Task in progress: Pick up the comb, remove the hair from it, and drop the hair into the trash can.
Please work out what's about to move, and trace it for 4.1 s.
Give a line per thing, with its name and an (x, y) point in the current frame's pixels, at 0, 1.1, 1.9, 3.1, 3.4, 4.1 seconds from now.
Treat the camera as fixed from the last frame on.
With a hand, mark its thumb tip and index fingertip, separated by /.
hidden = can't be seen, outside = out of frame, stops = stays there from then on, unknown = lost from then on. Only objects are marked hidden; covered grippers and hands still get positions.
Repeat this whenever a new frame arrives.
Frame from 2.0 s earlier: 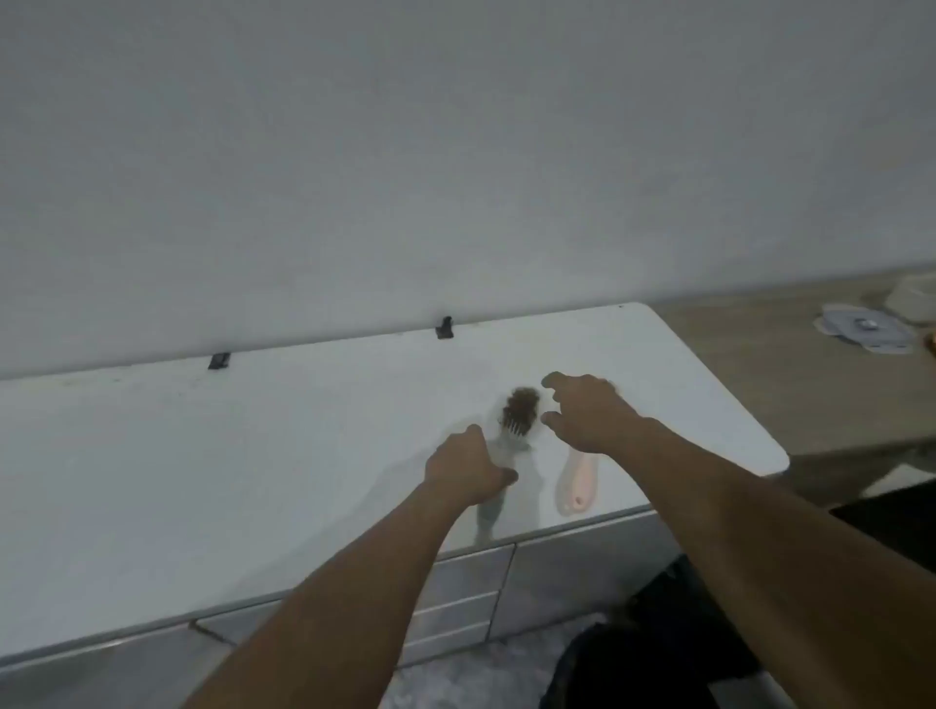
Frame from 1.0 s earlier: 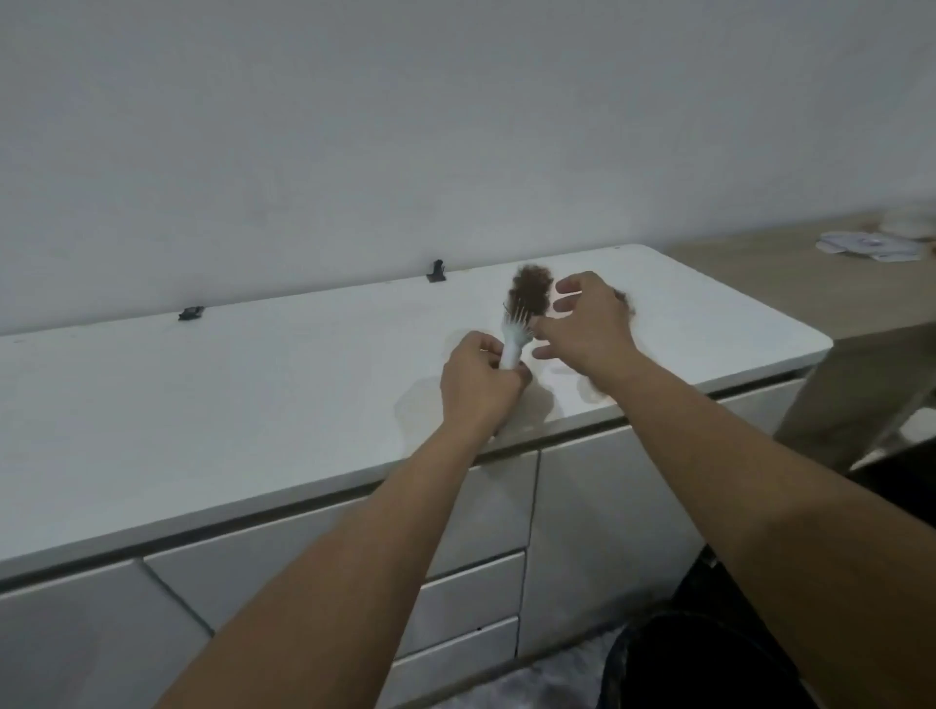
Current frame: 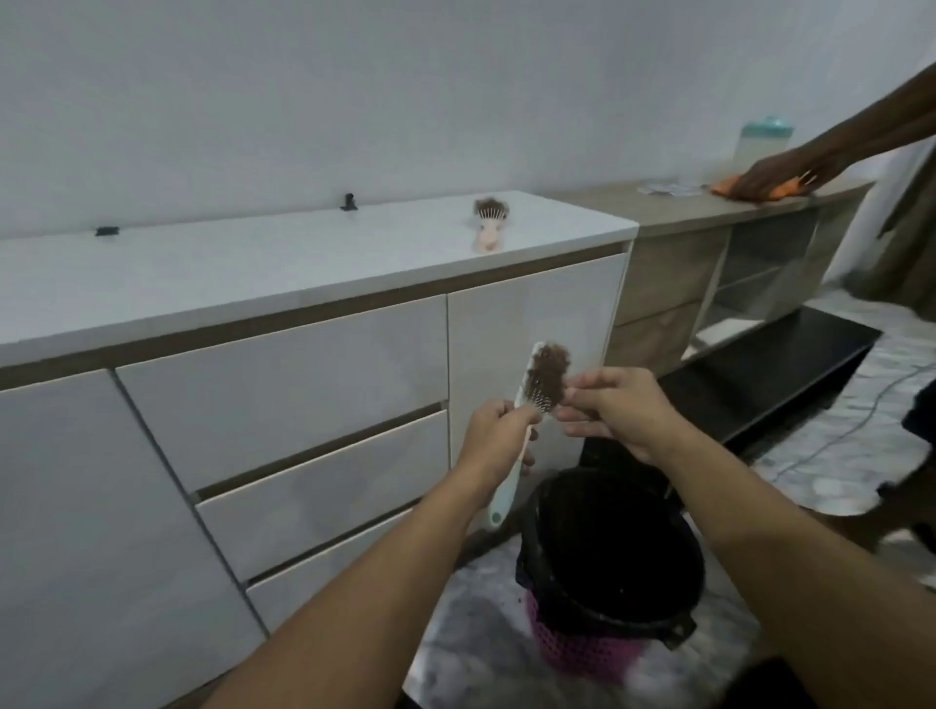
mint green hairbrush: (525, 417) (585, 536) (594, 535) (603, 526) (597, 524) (580, 518)
clump of brown hair: (548, 374) (600, 501) (619, 494) (634, 509) (640, 510) (611, 509)
left hand: (538, 416)/(532, 425) (584, 519)/(584, 537) (598, 511)/(595, 534) (608, 526)/(600, 542) (599, 519)/(595, 537) (603, 500)/(591, 526)
right hand: (564, 397)/(565, 392) (605, 503)/(607, 507) (647, 487)/(638, 493) (641, 487)/(638, 480) (657, 484)/(656, 481) (619, 505)/(609, 496)

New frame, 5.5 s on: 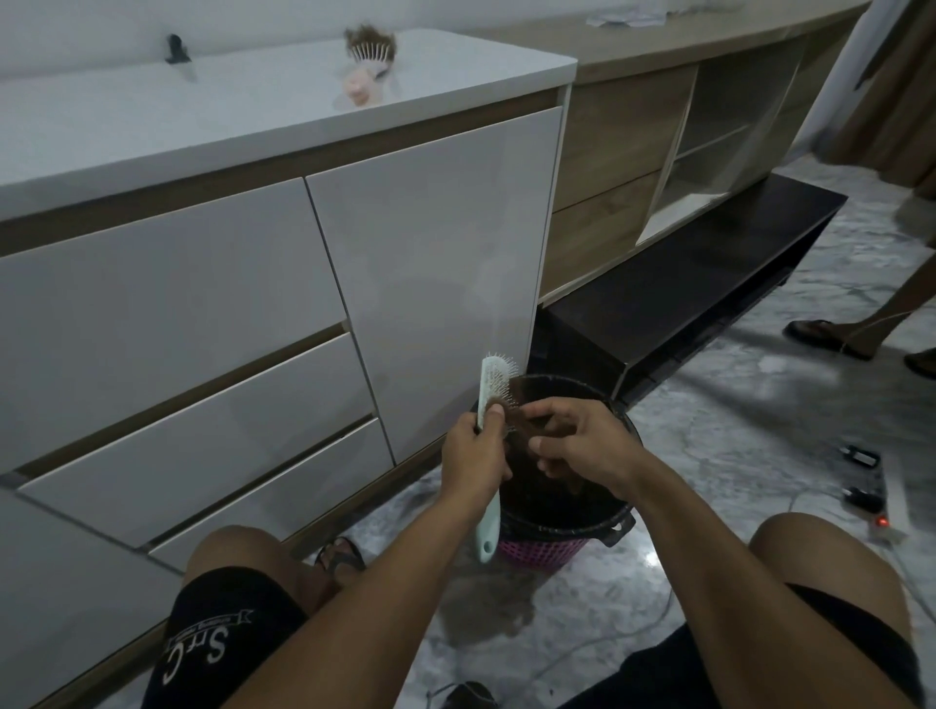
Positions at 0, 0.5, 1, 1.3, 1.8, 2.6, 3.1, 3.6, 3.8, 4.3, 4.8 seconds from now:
mint green hairbrush: (490, 436) (485, 437) (508, 435) (497, 442) (488, 440) (474, 436) (494, 429) (518, 433) (498, 429) (511, 438) (511, 439)
clump of brown hair: (521, 411) (526, 409) (545, 417) (542, 405) (573, 410) (609, 417) (562, 437) hidden hidden hidden hidden
left hand: (494, 403)/(503, 423) (485, 402)/(497, 423) (510, 423)/(526, 436) (495, 421)/(508, 436) (489, 408)/(499, 424) (475, 406)/(482, 426) (503, 405)/(505, 420) (532, 426)/(530, 437) (512, 415)/(510, 431) (516, 449)/(520, 434) (512, 449)/(521, 436)
right hand: (534, 443)/(517, 414) (567, 423)/(544, 416) (525, 433)/(524, 401) (560, 402)/(559, 402) (601, 407)/(575, 404) (615, 417)/(615, 403) (571, 407)/(577, 408) (548, 414)/(554, 413) (564, 421)/(568, 417) (549, 395)/(551, 399) (548, 396)/(535, 408)

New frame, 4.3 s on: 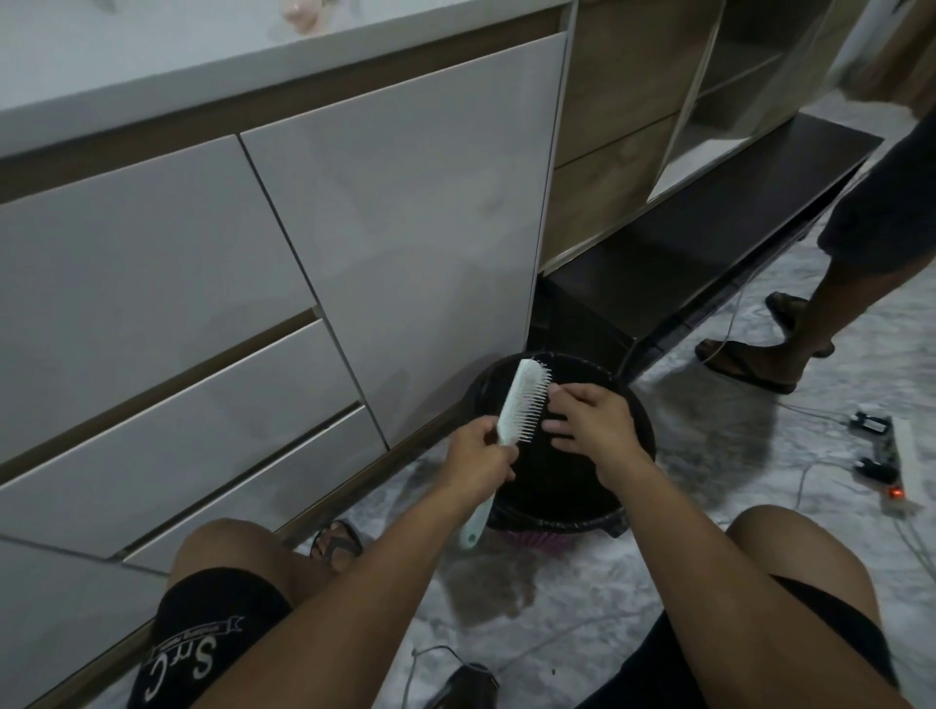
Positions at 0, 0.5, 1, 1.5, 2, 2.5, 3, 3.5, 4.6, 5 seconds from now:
mint green hairbrush: (507, 436) (508, 438) (487, 430) (481, 423) (509, 441) (510, 441) (513, 444) (513, 448) (511, 441) (508, 436)
left hand: (514, 449)/(518, 430) (509, 451)/(519, 434) (484, 455)/(498, 434) (481, 446)/(489, 414) (522, 466)/(519, 420) (510, 457)/(500, 417) (511, 456)/(517, 431) (510, 459)/(518, 434) (513, 462)/(509, 442) (504, 451)/(504, 441)
right hand: (550, 387)/(553, 390) (549, 390)/(534, 402) (570, 407)/(572, 396) (574, 424)/(583, 401) (528, 408)/(527, 407) (530, 423)/(578, 376) (547, 401)/(570, 384) (514, 418)/(561, 380) (575, 371)/(562, 375) (544, 391)/(551, 394)

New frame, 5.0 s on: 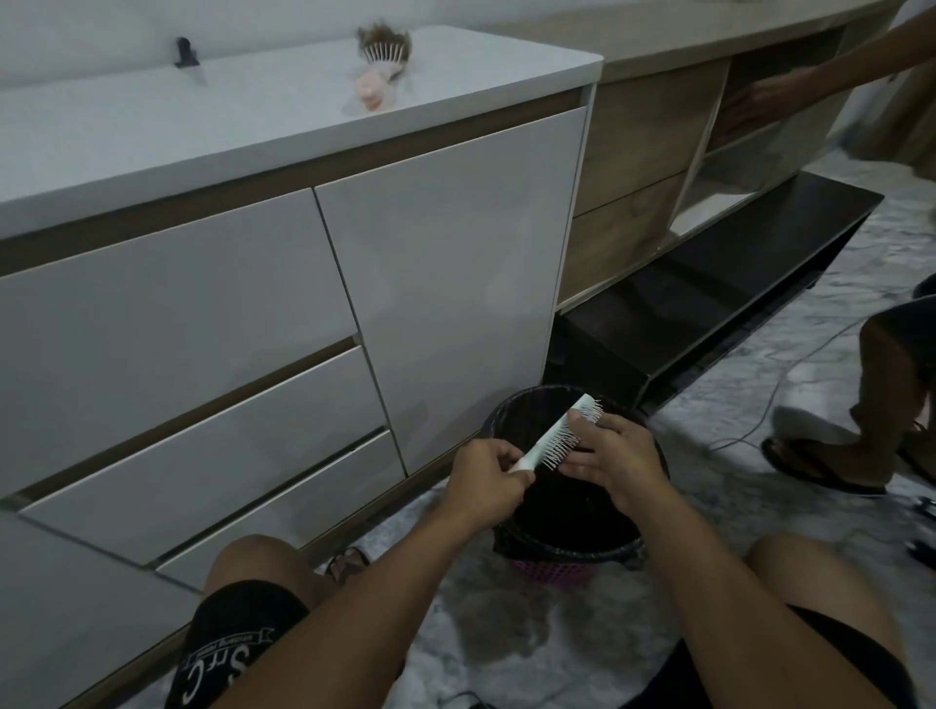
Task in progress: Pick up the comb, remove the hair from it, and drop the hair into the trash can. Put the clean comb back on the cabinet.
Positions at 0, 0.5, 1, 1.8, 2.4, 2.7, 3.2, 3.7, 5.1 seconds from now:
mint green hairbrush: (529, 459) (530, 467) (526, 456) (532, 460) (527, 449) (504, 420) (454, 253) (223, 49) hidden
left hand: (527, 473)/(526, 463) (527, 480)/(532, 477) (524, 464)/(526, 469) (520, 469)/(532, 477) (520, 460)/(529, 469) (501, 450)/(513, 442) (444, 310)/(434, 285) (225, 93)/(206, 106) (202, 24)/(182, 23)
right hand: (564, 417)/(571, 421) (569, 420)/(581, 400) (541, 443)/(565, 395) (544, 446)/(569, 406) (634, 402)/(629, 412) (560, 384)/(569, 380) (490, 187)/(513, 178) (225, 29)/outside (341, 3)/(325, 8)

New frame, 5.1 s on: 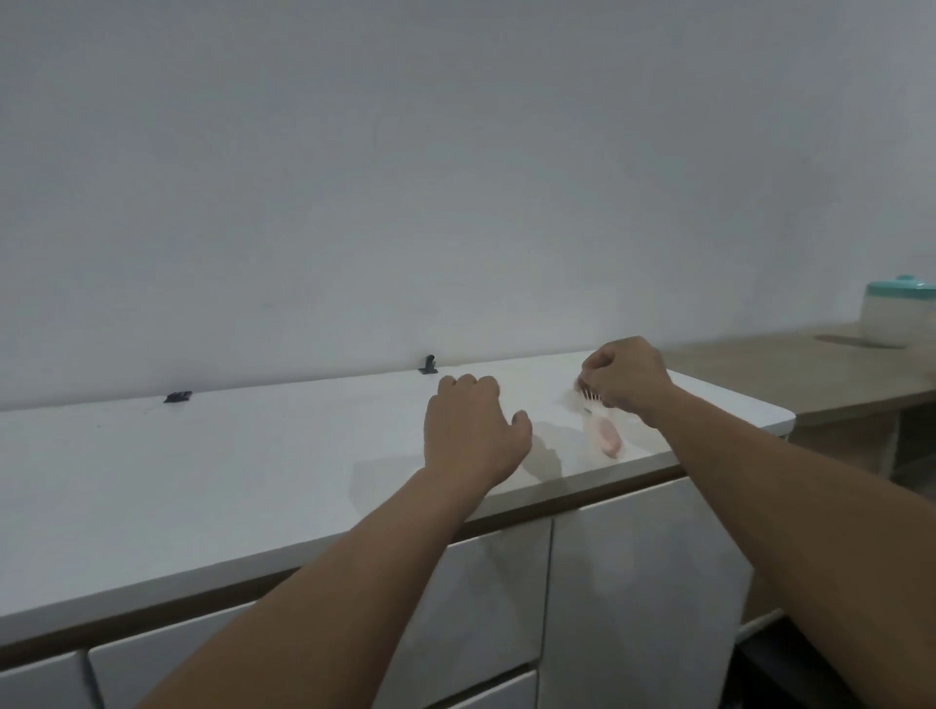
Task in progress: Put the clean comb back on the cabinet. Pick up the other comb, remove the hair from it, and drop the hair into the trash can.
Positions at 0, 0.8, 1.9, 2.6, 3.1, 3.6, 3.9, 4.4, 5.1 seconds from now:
pink hairbrush: (600, 417) (598, 421) (782, 692) outside outside outside outside outside outside
clump of brown hair: (588, 382) (592, 385) (807, 611) outside outside outside outside outside outside
left hand: (517, 403)/(492, 393) (630, 438)/(605, 439) outside/(792, 701) outside outside outside outside outside outside
right hand: (593, 378)/(583, 382) (618, 394)/(612, 391) (820, 645)/(837, 635) outside outside outside outside outside outside

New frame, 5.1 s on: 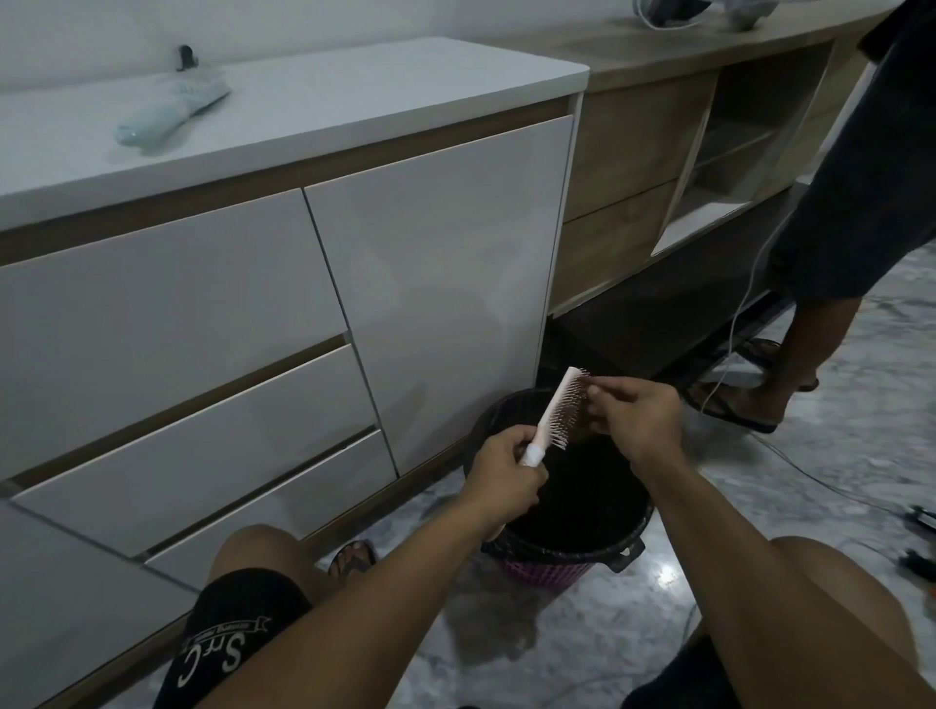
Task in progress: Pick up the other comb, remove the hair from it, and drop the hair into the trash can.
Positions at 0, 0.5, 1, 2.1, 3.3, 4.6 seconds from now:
pink hairbrush: (535, 452) (524, 439) (530, 437) (538, 435) (546, 440) (530, 428)
clump of brown hair: (576, 405) (559, 394) (565, 396) (585, 393) (600, 404) (595, 436)
left hand: (542, 469)/(547, 430) (532, 454)/(536, 423) (538, 453)/(538, 421) (544, 450)/(539, 413) (552, 453)/(555, 418) (538, 441)/(534, 417)
right hand: (592, 390)/(590, 378) (578, 379)/(577, 374) (580, 387)/(592, 381) (607, 386)/(607, 375) (603, 395)/(610, 387) (610, 390)/(618, 396)

